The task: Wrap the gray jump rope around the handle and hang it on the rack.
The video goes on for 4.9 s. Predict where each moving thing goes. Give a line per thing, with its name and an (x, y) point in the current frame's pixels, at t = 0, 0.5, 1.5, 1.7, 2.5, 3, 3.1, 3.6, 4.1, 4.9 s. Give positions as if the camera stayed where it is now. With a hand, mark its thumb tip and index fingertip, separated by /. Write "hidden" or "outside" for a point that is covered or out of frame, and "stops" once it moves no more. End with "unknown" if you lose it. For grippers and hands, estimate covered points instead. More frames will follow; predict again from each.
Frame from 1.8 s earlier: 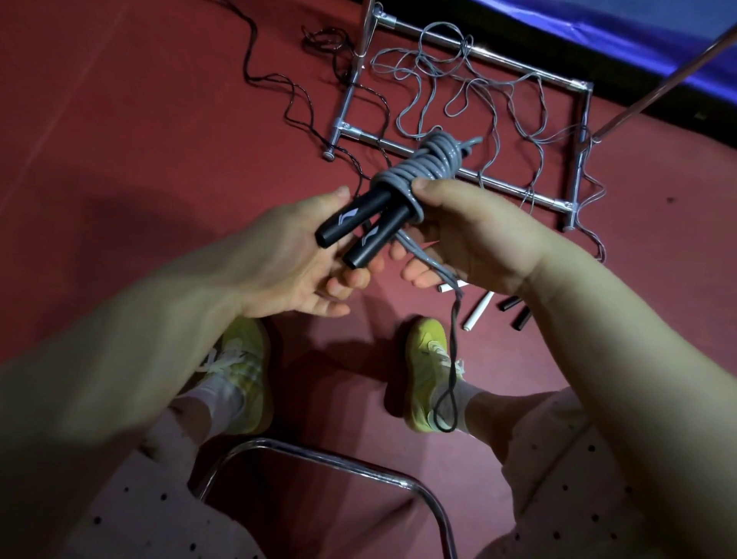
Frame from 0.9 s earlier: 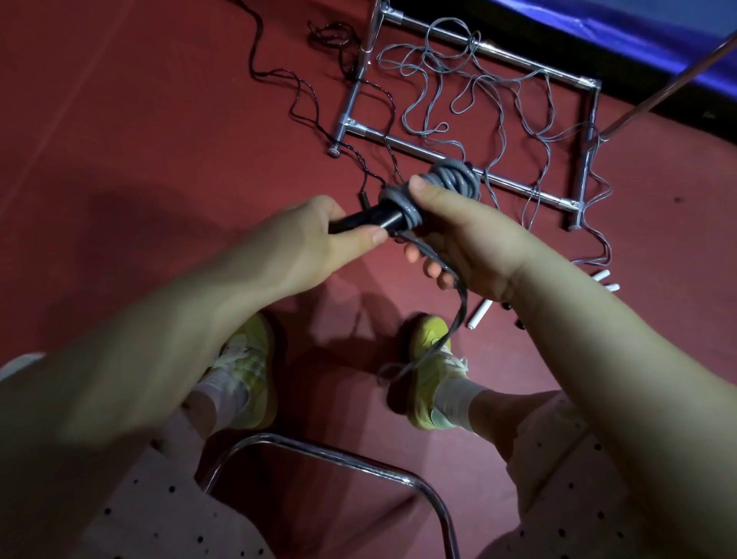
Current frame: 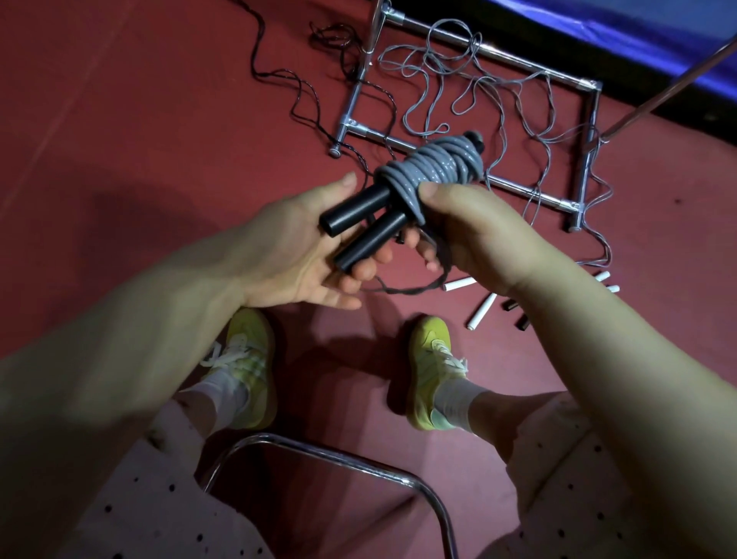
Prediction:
gray jump rope with black handles: (409, 191) (391, 197) (424, 187) (422, 185) (401, 192) (398, 197) (399, 199) (395, 212) (392, 213) (352, 196)
left hand: (363, 175)/(391, 263) (354, 178)/(371, 254) (389, 180)/(405, 264) (368, 167)/(436, 277) (394, 199)/(354, 251) (386, 229)/(338, 216) (389, 208)/(346, 225) (367, 156)/(394, 275) (382, 221)/(374, 261) (363, 196)/(348, 179)
right hand: (407, 197)/(402, 223) (398, 193)/(427, 252) (428, 178)/(434, 218) (442, 169)/(410, 225) (410, 179)/(388, 249) (403, 190)/(399, 215) (409, 195)/(408, 220) (413, 193)/(419, 239) (408, 195)/(405, 226) (410, 236)/(409, 237)

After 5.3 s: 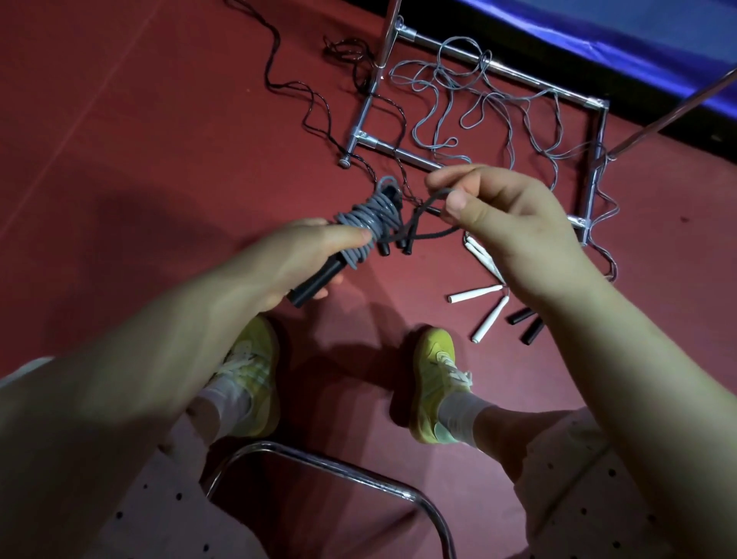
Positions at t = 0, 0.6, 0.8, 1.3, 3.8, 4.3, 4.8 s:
gray jump rope with black handles: (365, 228) (379, 246) (391, 257) (377, 261) (370, 267) (369, 285) (395, 275)
left hand: (370, 231)/(366, 245) (375, 228)/(387, 243) (403, 245)/(398, 257) (405, 233)/(412, 252) (388, 232)/(392, 211) unknown
right hand: (438, 201)/(446, 216) (444, 200)/(435, 188) (442, 191)/(454, 175) (437, 181)/(437, 177) (418, 204)/(424, 189) (413, 226)/(428, 236) (440, 195)/(446, 200)

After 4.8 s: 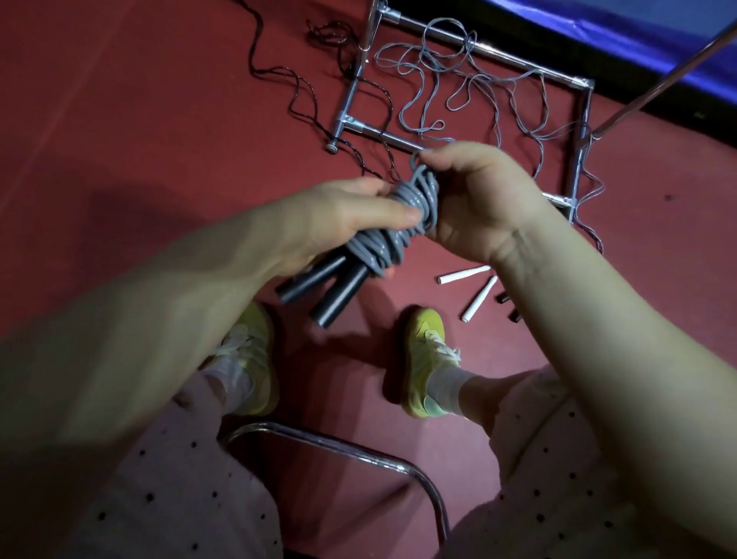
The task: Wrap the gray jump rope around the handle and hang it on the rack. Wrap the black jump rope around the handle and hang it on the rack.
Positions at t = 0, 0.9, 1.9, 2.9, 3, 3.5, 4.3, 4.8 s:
black jump rope with thick handles: (306, 116) (306, 116) (306, 116) (306, 116) (306, 116) (281, 88) hidden hidden

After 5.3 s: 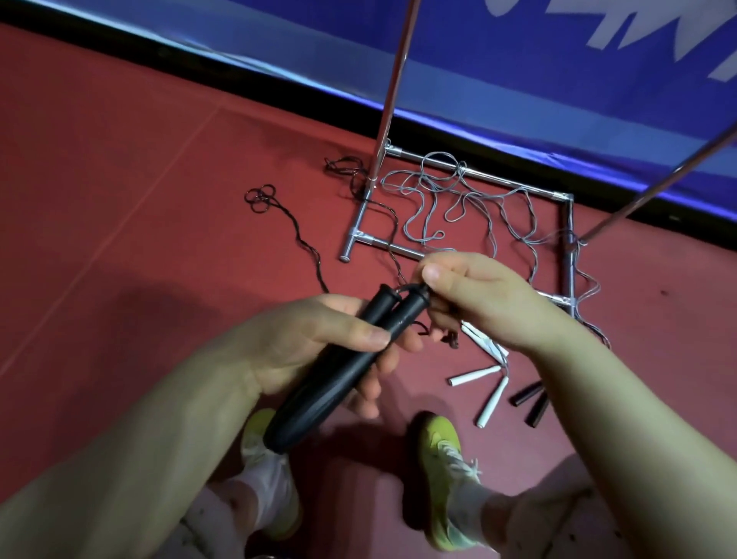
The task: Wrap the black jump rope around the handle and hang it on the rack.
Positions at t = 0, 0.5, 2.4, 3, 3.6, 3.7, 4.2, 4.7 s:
black jump rope with thick handles: (346, 363) (347, 318) (345, 347) (371, 371) (366, 349) (363, 351) (364, 355) (377, 333)
left hand: (391, 344)/(409, 346) (388, 305)/(413, 270) (385, 284)/(394, 310) (414, 346)/(410, 344) (423, 327)/(408, 334) (417, 325)/(407, 328) (410, 367)/(377, 277) (387, 348)/(397, 360)
right hand: (417, 269)/(425, 304) (409, 263)/(390, 337) (391, 269)/(409, 314) (419, 323)/(413, 327) (404, 269)/(373, 289) (401, 282)/(374, 295) (391, 294)/(391, 325) (404, 261)/(375, 323)

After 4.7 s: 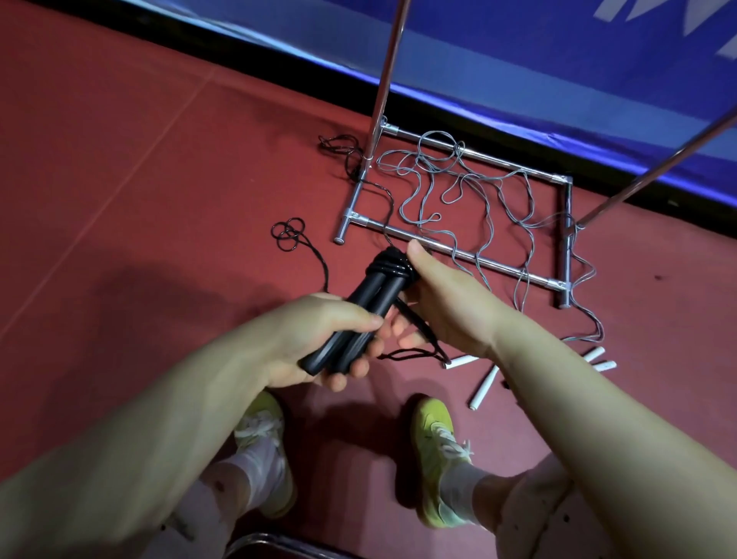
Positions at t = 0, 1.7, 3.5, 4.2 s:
black jump rope with thick handles: (367, 309) (376, 304) (365, 303) (376, 287)
left hand: (379, 327)/(389, 339) (378, 275)/(381, 337) (367, 276)/(377, 336) (376, 305)/(342, 295)
right hand: (397, 236)/(367, 301) (401, 257)/(406, 301) (392, 258)/(383, 326) (384, 255)/(380, 314)

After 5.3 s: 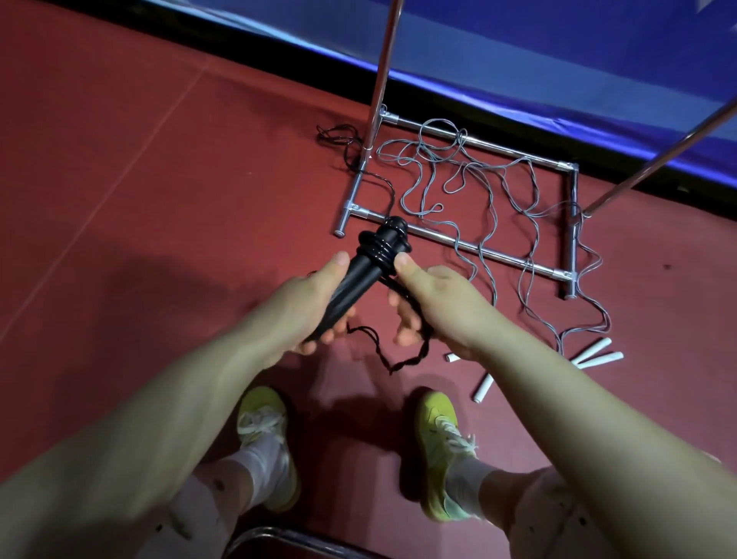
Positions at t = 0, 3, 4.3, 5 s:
black jump rope with thick handles: (365, 271) (365, 283) (376, 284) (384, 273)
left hand: (345, 250)/(355, 317) (354, 261)/(363, 326) (369, 261)/(395, 327) (376, 285)/(346, 305)
right hand: (394, 251)/(391, 308) (392, 250)/(385, 328) (400, 236)/(372, 291) (401, 244)/(382, 319)

